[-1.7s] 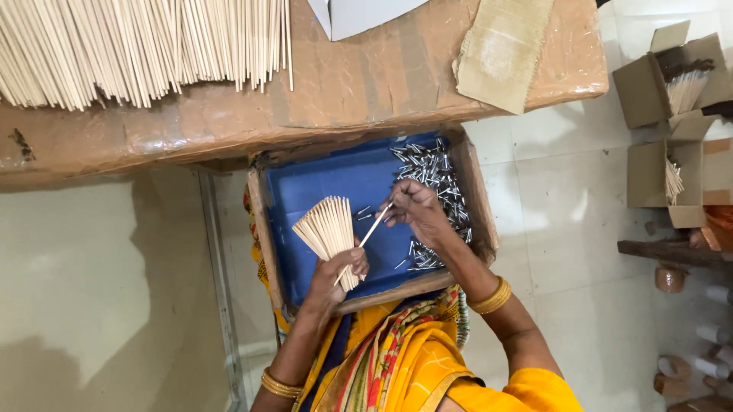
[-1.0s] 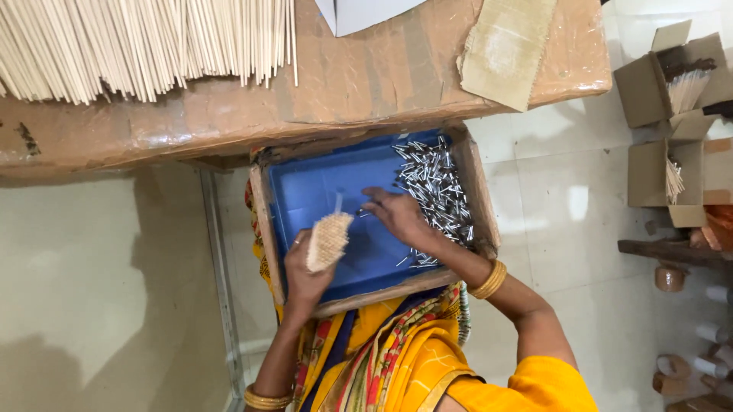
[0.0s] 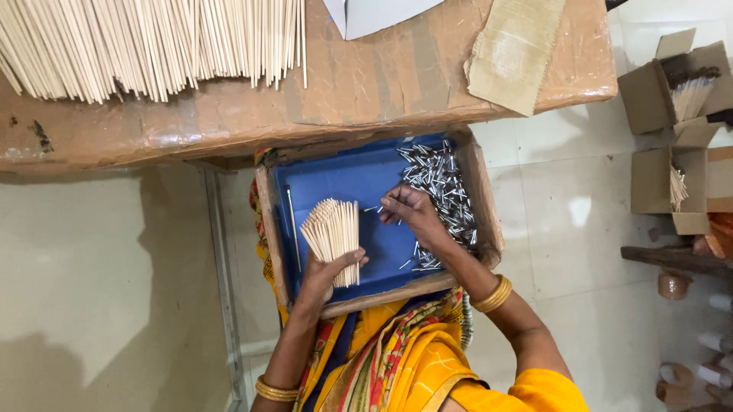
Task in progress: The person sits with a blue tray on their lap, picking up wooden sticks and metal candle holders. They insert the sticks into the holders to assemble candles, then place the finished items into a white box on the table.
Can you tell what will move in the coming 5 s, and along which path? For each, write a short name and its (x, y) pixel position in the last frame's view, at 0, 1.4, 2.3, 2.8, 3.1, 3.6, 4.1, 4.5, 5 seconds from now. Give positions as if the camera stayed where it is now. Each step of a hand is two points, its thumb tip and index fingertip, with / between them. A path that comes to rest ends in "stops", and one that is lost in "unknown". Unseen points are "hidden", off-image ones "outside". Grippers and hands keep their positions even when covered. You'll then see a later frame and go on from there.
bundle of wooden sticks: (334, 237) (331, 232) (330, 235) (325, 233) (361, 252) (321, 239) (329, 233) (342, 236) (326, 250)
single wooden stick: (356, 238) (364, 231) hidden hidden (333, 220) stops
single wooden stick: hidden hidden (354, 239) (362, 236) (372, 224) (369, 238) stops
single wooden stick: hidden hidden hidden hidden hidden hidden (362, 237) (373, 231) (334, 221)
left hand: (359, 252)/(353, 234) (359, 249)/(355, 238) (355, 248)/(345, 230) (353, 246)/(353, 238) (365, 252)/(358, 238) (345, 251)/(340, 246) (356, 243)/(352, 235) (363, 250)/(359, 235) (348, 264)/(341, 258)
right hand: (386, 201)/(384, 203) (379, 208)/(381, 210) (377, 199)/(378, 195) (388, 193)/(389, 195) (377, 205)/(384, 208) (393, 168)/(398, 158) (387, 192)/(384, 194) (381, 208)/(383, 212) (404, 171)/(401, 160)

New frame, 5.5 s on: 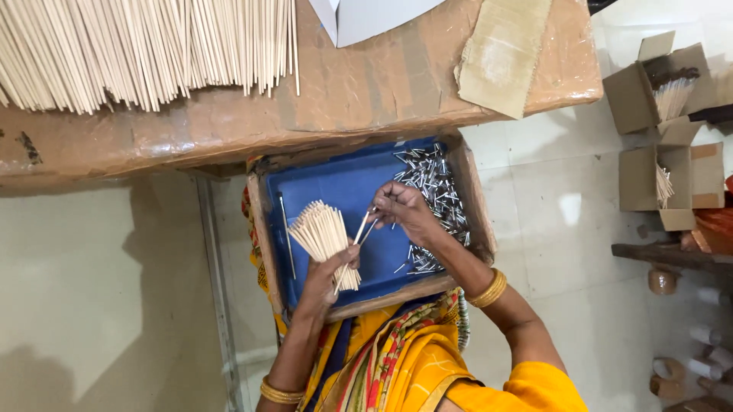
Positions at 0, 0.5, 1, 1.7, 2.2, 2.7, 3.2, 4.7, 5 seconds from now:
bundle of wooden sticks: (325, 240) (327, 237) (344, 242) (359, 253) (317, 257) (328, 244) (357, 264) (356, 262) (327, 257)
single wooden stick: (355, 241) (350, 250) (359, 231) (361, 227) (355, 234) stops
left hand: (351, 248)/(347, 240) (356, 254)/(353, 244) (361, 253)/(356, 242) (361, 257)/(349, 243) (340, 270)/(336, 267) (354, 252)/(352, 247) (356, 270)/(348, 252) (361, 261)/(352, 250) (340, 275)/(334, 257)
right hand: (380, 199)/(377, 202) (381, 206)/(380, 210) (373, 214)/(375, 217) (373, 209)/(376, 211) (404, 209)/(393, 198) (386, 204)/(384, 208) (373, 220)/(374, 224) (373, 220)/(374, 225) (394, 189)/(384, 182)

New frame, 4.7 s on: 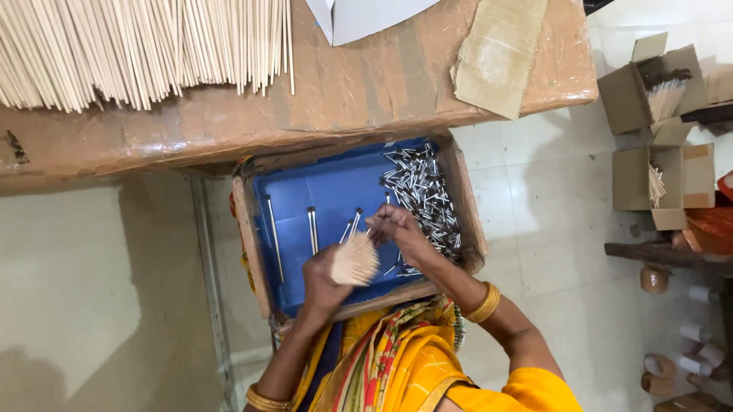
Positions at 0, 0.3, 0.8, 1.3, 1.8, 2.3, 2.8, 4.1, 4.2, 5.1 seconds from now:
bundle of wooden sticks: (354, 262) (324, 257) (306, 258) (314, 252) (322, 248) (347, 268) (308, 253) (313, 260) (306, 258) (326, 245)
left hand: (359, 261)/(350, 250) (337, 276)/(331, 258) (330, 269)/(326, 266) (337, 267)/(333, 263) (349, 255)/(348, 250) (351, 273)/(341, 255) (337, 263)/(333, 254) (333, 271)/(324, 259) (330, 270)/(323, 268) (354, 255)/(351, 249)
right hand: (371, 221)/(372, 226) (392, 190)/(382, 183) (393, 179)/(390, 175) (391, 169)/(389, 161) (381, 205)/(379, 209) (371, 213)/(370, 218) (381, 180)/(385, 174) (395, 170)/(390, 159) (396, 168)/(392, 158) (378, 214)/(379, 217)

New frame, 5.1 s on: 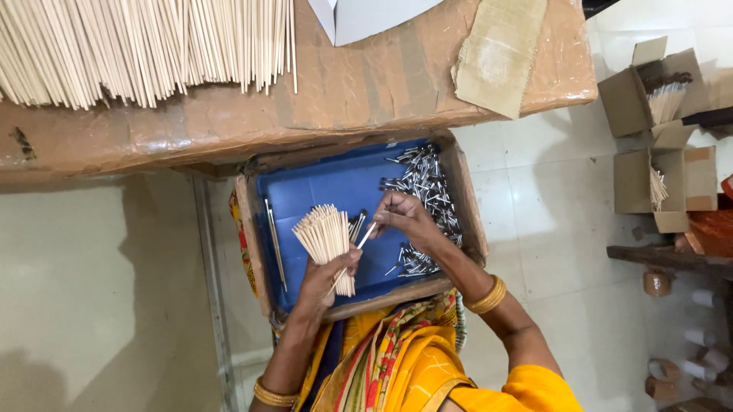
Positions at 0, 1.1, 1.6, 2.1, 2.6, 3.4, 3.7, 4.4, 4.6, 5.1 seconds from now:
bundle of wooden sticks: (326, 243) (321, 244) (347, 262) (330, 257) (319, 243) (313, 259) (318, 244) (350, 262) (317, 255) (310, 250)
left hand: (355, 253)/(352, 247) (350, 252)/(345, 245) (349, 266)/(345, 247) (331, 272)/(325, 257) (348, 252)/(346, 244) (331, 269)/(321, 259) (346, 255)/(337, 243) (351, 268)/(343, 252) (332, 267)/(324, 253) (337, 258)/(332, 250)
right hand: (378, 212)/(380, 215) (378, 201)/(376, 204) (374, 208)/(373, 210) (402, 166)/(396, 150) (379, 202)/(377, 205) (401, 169)/(399, 158) (375, 192)/(374, 192) (369, 208)/(368, 213) (406, 162)/(404, 154) (391, 168)/(395, 160)

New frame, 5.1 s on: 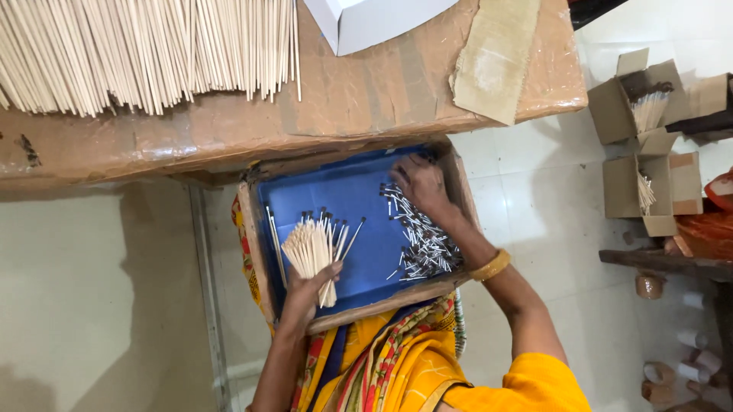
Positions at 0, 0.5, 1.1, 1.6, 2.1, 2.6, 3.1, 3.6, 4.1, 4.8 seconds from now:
bundle of wooden sticks: (310, 256) (323, 253) (316, 264) (300, 269) (315, 259) (334, 262) (316, 249) (327, 249) (314, 262) (324, 251)
left hand: (338, 264)/(332, 257) (352, 262)/(349, 254) (332, 275)/(322, 265) (326, 274)/(323, 271) (342, 265)/(341, 258) (339, 274)/(333, 255) (341, 259)/(335, 249) (354, 257)/(351, 252) (334, 272)/(324, 263) (349, 258)/(348, 252)
right hand: (391, 176)/(395, 169) (376, 216)/(376, 219) (398, 182)/(394, 174) (382, 189)/(383, 185) (371, 216)/(372, 219) (386, 191)/(388, 190) (397, 181)/(400, 176) (378, 216)/(379, 219) (402, 178)/(397, 166) (378, 211)/(377, 213)

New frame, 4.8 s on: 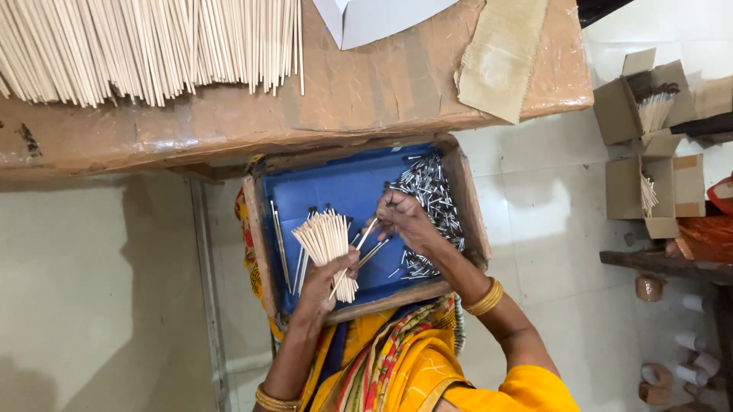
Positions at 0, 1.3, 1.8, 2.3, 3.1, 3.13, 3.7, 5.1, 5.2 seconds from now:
bundle of wooden sticks: (326, 248) (328, 246) (319, 260) (316, 255) (342, 253) (349, 259) (309, 264) (314, 264) (305, 266)
left hand: (352, 256)/(351, 249) (354, 252)/(354, 247) (335, 266)/(324, 253) (342, 263)/(334, 254) (358, 260)/(348, 245) (359, 265)/(350, 247) (331, 275)/(327, 274) (326, 276)/(316, 259) (327, 277)/(321, 271)
right hand: (381, 208)/(380, 210) (383, 206)/(384, 206) (414, 178)/(403, 162) (387, 182)/(389, 177) (373, 214)/(372, 220) (372, 216)/(371, 222) (406, 174)/(400, 167) (394, 185)/(390, 181) (401, 182)/(396, 173)

